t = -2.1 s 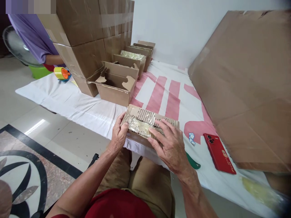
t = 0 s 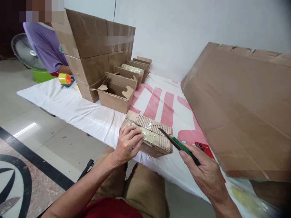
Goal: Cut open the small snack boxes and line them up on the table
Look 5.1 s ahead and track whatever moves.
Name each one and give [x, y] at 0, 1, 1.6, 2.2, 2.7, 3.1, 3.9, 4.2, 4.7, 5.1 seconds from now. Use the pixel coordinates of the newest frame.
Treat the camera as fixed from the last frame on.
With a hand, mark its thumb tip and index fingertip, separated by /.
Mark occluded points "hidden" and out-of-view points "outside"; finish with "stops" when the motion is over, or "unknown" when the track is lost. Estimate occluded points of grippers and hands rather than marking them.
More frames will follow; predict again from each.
green utility knife: [182, 148] [162, 134] [158, 132] [160, 133] [155, 130] [170, 136] [179, 158] [187, 169] stops
left hand: [142, 140]/[145, 137] [143, 141]/[145, 138] [143, 141]/[145, 137] [145, 141]/[146, 138] [146, 139]/[147, 136] [145, 141]/[147, 139] [141, 141]/[146, 136] [132, 129]/[125, 116] [132, 129]/[125, 118] [132, 129]/[127, 119]
right hand: [181, 151]/[177, 144] [163, 135]/[161, 134] [159, 135]/[159, 134] [160, 135]/[161, 135] [161, 133]/[161, 132] [172, 138]/[170, 137] [176, 157]/[175, 152] [180, 142]/[177, 132] [174, 121]/[171, 129] [171, 119]/[170, 116]

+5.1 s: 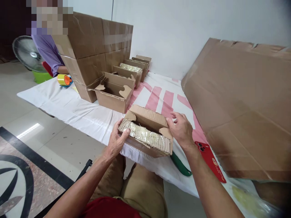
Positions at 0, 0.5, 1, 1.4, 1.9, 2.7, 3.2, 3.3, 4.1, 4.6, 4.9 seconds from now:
small cardboard box with torn corrugated flaps: [147, 132] [147, 132] [147, 133] [146, 133] [146, 134] [145, 137] [144, 140] [144, 132] stops
yellow snack box: hidden hidden [145, 135] [145, 135] [144, 130] [151, 124] [181, 121] [177, 127] [106, 158] [68, 143] [68, 115]
left hand: [128, 129]/[123, 118] [126, 124]/[126, 117] [123, 130]/[123, 120] [126, 135]/[124, 121] [127, 134]/[124, 121] [128, 133]/[124, 119] [121, 130]/[118, 118] [117, 129]/[114, 117] [79, 153]/[92, 131] [57, 141]/[65, 129] [48, 119]/[62, 109]
right hand: [168, 118]/[168, 115] [150, 135]/[153, 131] [142, 160]/[144, 152] [153, 154]/[149, 150] [153, 132]/[146, 127] [162, 123]/[163, 117] [209, 123]/[209, 117] [207, 126]/[204, 120] [129, 169]/[134, 145] [88, 148]/[95, 133] [95, 121]/[109, 99]

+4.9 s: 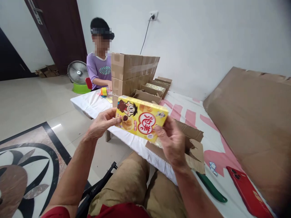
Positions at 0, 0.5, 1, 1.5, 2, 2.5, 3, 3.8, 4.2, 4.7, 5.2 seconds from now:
small cardboard box with torn corrugated flaps: [184, 145] [184, 145] [184, 145] [184, 145] [184, 145] [184, 145] [184, 145] [204, 155] [257, 178] [203, 159] [210, 156]
yellow snack box: [141, 118] [163, 93] [132, 122] [136, 118] [138, 115] [140, 116] stops
left hand: [122, 119]/[124, 114] [130, 98]/[133, 87] [124, 123]/[126, 119] [128, 119]/[126, 116] [128, 118]/[127, 114] [126, 119]/[126, 113] [136, 145]/[137, 139] [150, 134]/[144, 127] [151, 139]/[145, 130] [151, 136]/[144, 130] [150, 136]/[145, 130]
right hand: [156, 124]/[160, 111] [143, 133]/[152, 117] [141, 127]/[144, 121] [141, 131]/[144, 125] [140, 131]/[143, 125] [126, 143]/[123, 137] [192, 192]/[186, 189] [198, 186]/[217, 169] [201, 187]/[210, 166] [200, 181]/[197, 176] [191, 168]/[188, 168]

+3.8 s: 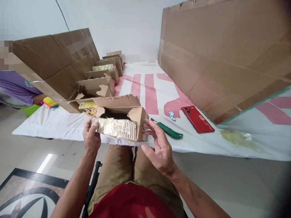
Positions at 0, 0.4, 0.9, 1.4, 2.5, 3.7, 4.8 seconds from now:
small cardboard box with torn corrugated flaps: [119, 120] [123, 121] [122, 121] [123, 121] [123, 120] [139, 119] [117, 121]
left hand: [98, 123]/[94, 118] [101, 126]/[94, 121] [102, 123]/[97, 120] [101, 123]/[99, 119] [102, 123]/[99, 120] [100, 125]/[102, 122] [103, 132]/[99, 118]
right hand: [142, 144]/[149, 121] [148, 142]/[151, 120] [155, 134]/[152, 132] [148, 127]/[145, 129] [177, 123]/[175, 127] [146, 131]/[154, 119] [147, 108]/[144, 101]

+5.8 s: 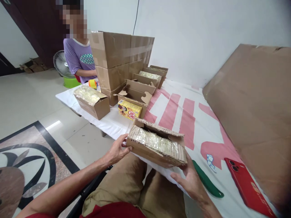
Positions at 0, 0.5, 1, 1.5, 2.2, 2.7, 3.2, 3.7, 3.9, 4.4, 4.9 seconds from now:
small cardboard box with torn corrugated flaps: [157, 144] [122, 116] [122, 117] [122, 115] [130, 109] [137, 103] stops
small cardboard box with yellowish taped top: [91, 101] [91, 101] [91, 101] [91, 101] [91, 101] [91, 101] [91, 101] [91, 101] [96, 100] [102, 105] [138, 129]
left hand: [132, 146]/[132, 135] [105, 121]/[104, 116] [110, 137]/[111, 131] [120, 128]/[114, 126] [127, 121]/[120, 119] [132, 113]/[128, 111] [129, 140]/[131, 133] [78, 104]/[78, 102] [77, 94]/[72, 91] [84, 97]/[82, 102] [110, 125]/[112, 123]
right hand: [171, 170]/[179, 146] [132, 137]/[142, 121] [142, 141]/[142, 135] [142, 142]/[140, 139] [139, 145]/[137, 141] [141, 144]/[138, 141] [141, 141]/[139, 139] [141, 140]/[139, 139] [138, 139]/[137, 138] [107, 116]/[112, 106] [146, 143]/[151, 136]

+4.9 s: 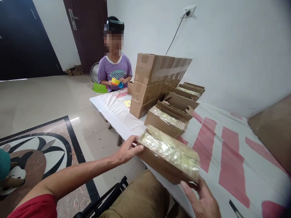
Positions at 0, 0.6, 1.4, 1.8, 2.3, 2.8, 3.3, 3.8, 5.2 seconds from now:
green utility knife: [236, 210] [236, 210] [236, 210] [236, 210] [236, 210] [236, 210] [236, 210] [236, 210] outside
small cardboard box with yellowish taped top: [168, 155] [196, 181] [192, 180] [203, 185] outside [210, 190] [200, 181] [174, 160] [205, 181]
left hand: [143, 145]/[142, 141] [172, 162]/[167, 155] [169, 153]/[169, 148] [170, 165]/[166, 153] outside outside/[209, 196] [172, 178]/[165, 159] [151, 153]/[155, 149] [176, 160]/[174, 146]
right hand: [183, 179]/[186, 170] outside/[232, 211] outside/[214, 216] outside unknown

